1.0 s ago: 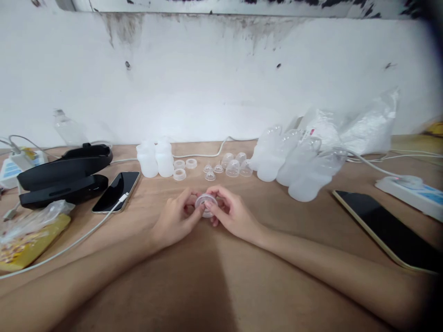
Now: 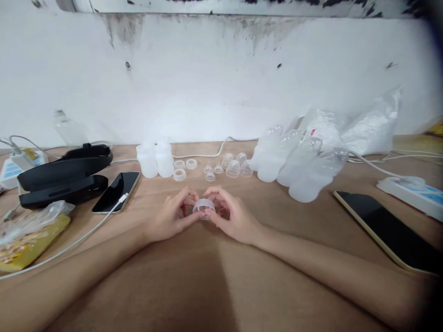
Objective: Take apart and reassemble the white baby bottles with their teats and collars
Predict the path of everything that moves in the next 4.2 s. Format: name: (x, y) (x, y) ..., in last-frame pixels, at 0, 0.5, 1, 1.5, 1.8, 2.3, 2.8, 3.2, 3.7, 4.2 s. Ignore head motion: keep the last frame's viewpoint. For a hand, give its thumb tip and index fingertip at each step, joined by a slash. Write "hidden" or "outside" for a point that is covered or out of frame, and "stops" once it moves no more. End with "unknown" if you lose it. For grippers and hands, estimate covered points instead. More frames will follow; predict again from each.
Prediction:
clear silicone teat: (204, 213) (205, 213) (205, 198) (207, 202) (207, 203) (208, 207) (207, 211) (205, 198) (214, 199) (220, 199)
left hand: (204, 213)/(200, 203) (207, 211)/(203, 206) (199, 205)/(203, 200) (204, 201)/(204, 203) (206, 202)/(205, 204) (204, 206)/(203, 208) (205, 210)/(203, 206) (201, 203)/(201, 203) (200, 204)/(202, 192) (167, 160)/(158, 138)
right hand: (206, 212)/(204, 200) (208, 213)/(208, 207) (207, 206)/(207, 200) (209, 200)/(208, 200) (210, 201)/(210, 202) (209, 203)/(208, 205) (210, 211)/(208, 201) (207, 204)/(208, 195) (210, 213)/(210, 185) (212, 213)/(211, 189)

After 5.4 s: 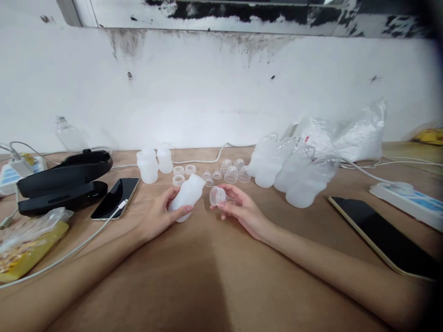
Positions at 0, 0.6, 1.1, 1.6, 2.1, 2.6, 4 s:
white baby bottle: (187, 196) (191, 209) (193, 210) (194, 205) (193, 206) (192, 206) (186, 196)
translucent screw collar: (216, 196) (218, 204) (216, 205) (220, 204) (219, 205) (218, 204) (210, 188)
clear silicone teat: (224, 196) (226, 204) (226, 206) (229, 205) (227, 206) (227, 205) (220, 185)
left hand: (192, 206)/(190, 192) (193, 220)/(195, 203) (189, 221)/(194, 199) (179, 198)/(184, 180) (181, 203)/(184, 180) (184, 209)/(186, 185) (185, 207)/(183, 189)
right hand: (218, 203)/(219, 190) (217, 218)/(214, 196) (215, 219)/(210, 194) (217, 215)/(212, 195) (216, 216)/(212, 196) (217, 217)/(211, 195) (240, 170)/(240, 156)

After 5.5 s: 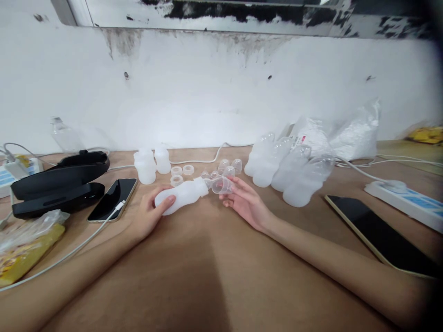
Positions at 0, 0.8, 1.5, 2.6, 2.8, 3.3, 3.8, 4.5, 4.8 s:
white baby bottle: (180, 196) (185, 207) (272, 189) (275, 182) stops
translucent screw collar: (202, 187) (211, 199) (285, 173) (288, 164) stops
clear silicone teat: (210, 183) (221, 198) (292, 164) (297, 155) stops
clear dome cap: (221, 185) (223, 198) (292, 165) (298, 154) stops
translucent screw collar: (176, 180) (176, 180) (176, 180) (176, 180) (176, 180) (176, 180) (176, 180) (192, 194) (198, 198)
left hand: (175, 195)/(177, 192) (184, 209)/(182, 201) (190, 214)/(192, 197) (192, 224)/(200, 206) (193, 260)/(205, 213) (194, 261)/(204, 214) (194, 265)/(204, 215) (186, 207)/(185, 205) (201, 207)/(203, 188)
right hand: (231, 187)/(228, 180) (220, 208)/(216, 189) (277, 175)/(286, 161) (256, 169)/(252, 153) (217, 249)/(197, 209) (213, 248)/(199, 216) (213, 250)/(198, 217) (207, 182)/(206, 180) (206, 191)/(201, 188)

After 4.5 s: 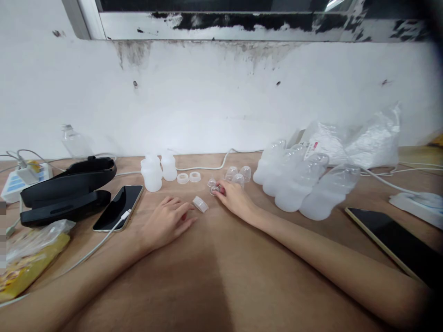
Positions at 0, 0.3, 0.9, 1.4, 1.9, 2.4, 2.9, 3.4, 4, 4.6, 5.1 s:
translucent screw collar: (200, 204) (207, 209) (206, 217) (210, 220) (207, 218) (211, 221) (215, 226) (211, 222) (213, 218) stops
clear silicone teat: (214, 189) (213, 198) (220, 201) (214, 205) (208, 216) (212, 220) (215, 227) (210, 213) (213, 216) (214, 217) (211, 211)
left hand: (194, 218)/(192, 215) (210, 218)/(211, 197) (209, 229)/(208, 208) (212, 232)/(212, 208) (212, 230)/(210, 208) (215, 228)/(214, 209) (214, 218)/(212, 221) (202, 223)/(203, 219) (209, 215)/(210, 214) (210, 217)/(211, 215) (212, 224)/(210, 214)
right hand: (215, 191)/(214, 188) (214, 201)/(209, 197) (224, 208)/(224, 198) (226, 216)/(206, 208) (219, 231)/(205, 226) (214, 216)/(211, 205) (216, 218)/(212, 217) (218, 225)/(217, 220) (215, 216)/(213, 213) (218, 216)/(215, 213) (215, 221)/(213, 212)

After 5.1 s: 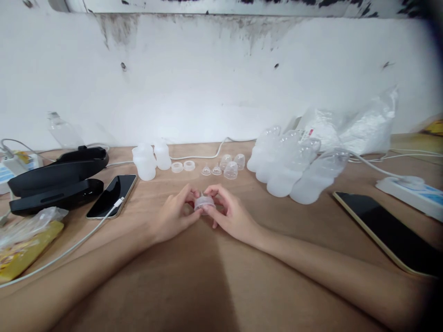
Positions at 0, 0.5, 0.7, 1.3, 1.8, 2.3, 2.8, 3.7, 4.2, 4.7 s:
white baby bottle: (145, 164) (145, 164) (145, 164) (145, 164) (190, 192) (191, 195) (189, 205) (191, 194) (193, 191) (193, 195)
translucent screw collar: (204, 203) (204, 204) (205, 205) (201, 203) (213, 185) (215, 182) (211, 195) (217, 193) stops
clear silicone teat: (203, 196) (204, 210) (204, 195) (208, 197) (220, 182) (221, 180) (220, 191) (227, 194) stops
left hand: (203, 209)/(202, 200) (204, 208)/(202, 205) (197, 207)/(200, 201) (153, 162)/(125, 144) (192, 201)/(194, 177) (193, 206)/(195, 180) (193, 209)/(199, 192) (187, 187)/(191, 181) (189, 199)/(189, 169) (186, 206)/(194, 188)
right hand: (206, 205)/(205, 197) (207, 207)/(210, 202) (204, 204)/(210, 196) (203, 211)/(204, 184) (218, 189)/(217, 177) (220, 186)/(216, 177) (214, 209)/(209, 184) (213, 205)/(210, 184) (215, 201)/(212, 185) (214, 201)/(211, 190)

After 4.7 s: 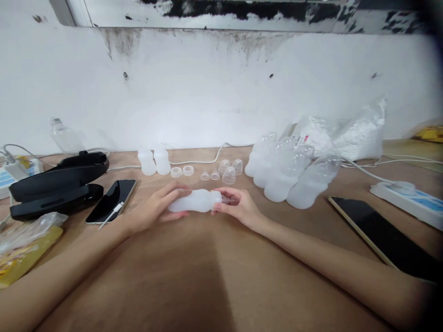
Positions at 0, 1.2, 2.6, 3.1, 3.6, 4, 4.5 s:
white baby bottle: (192, 200) (175, 186) (183, 199) (228, 182) (239, 174) (247, 168) (247, 168)
translucent screw collar: (216, 200) (193, 174) (206, 192) (231, 164) (245, 157) (254, 152) (254, 152)
clear silicone teat: (225, 199) (201, 169) (216, 188) (234, 156) (248, 149) (259, 143) (259, 143)
clear dome cap: (229, 175) (221, 178) (218, 188) (234, 157) (248, 149) (260, 143) (260, 143)
left hand: (185, 211)/(193, 193) (170, 188)/(170, 181) (184, 199)/(184, 193) (231, 192)/(225, 183) unknown
right hand: (212, 206)/(210, 195) (229, 173)/(220, 171) (216, 196)/(212, 179) (203, 262)/(192, 262) (200, 266)/(190, 265) (204, 255)/(198, 249) (213, 246)/(200, 219)

